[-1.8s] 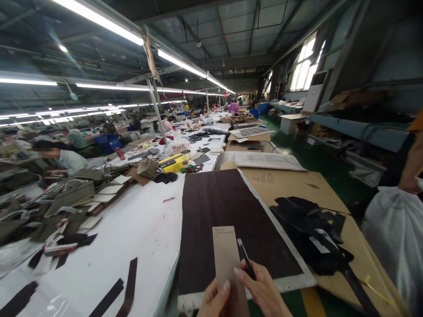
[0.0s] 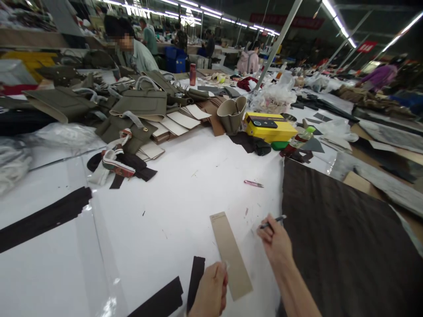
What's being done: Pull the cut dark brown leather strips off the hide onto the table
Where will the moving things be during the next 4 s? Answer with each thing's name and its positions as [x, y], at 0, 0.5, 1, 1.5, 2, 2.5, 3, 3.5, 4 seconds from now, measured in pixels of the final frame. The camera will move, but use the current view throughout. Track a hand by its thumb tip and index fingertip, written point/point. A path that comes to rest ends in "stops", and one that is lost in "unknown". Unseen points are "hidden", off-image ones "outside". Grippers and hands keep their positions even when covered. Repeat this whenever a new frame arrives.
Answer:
black pen: [272, 223] [230, 217] [229, 221] [229, 222] [230, 221] [230, 221] [231, 220] [231, 220] [235, 213]
right hand: [257, 216]/[259, 227] [221, 215]/[224, 218] [219, 217]/[221, 222] [219, 218]/[221, 223] [220, 217]/[222, 222] [220, 217]/[222, 223] [221, 216]/[223, 221] [221, 215]/[223, 221] [227, 210]/[230, 216]

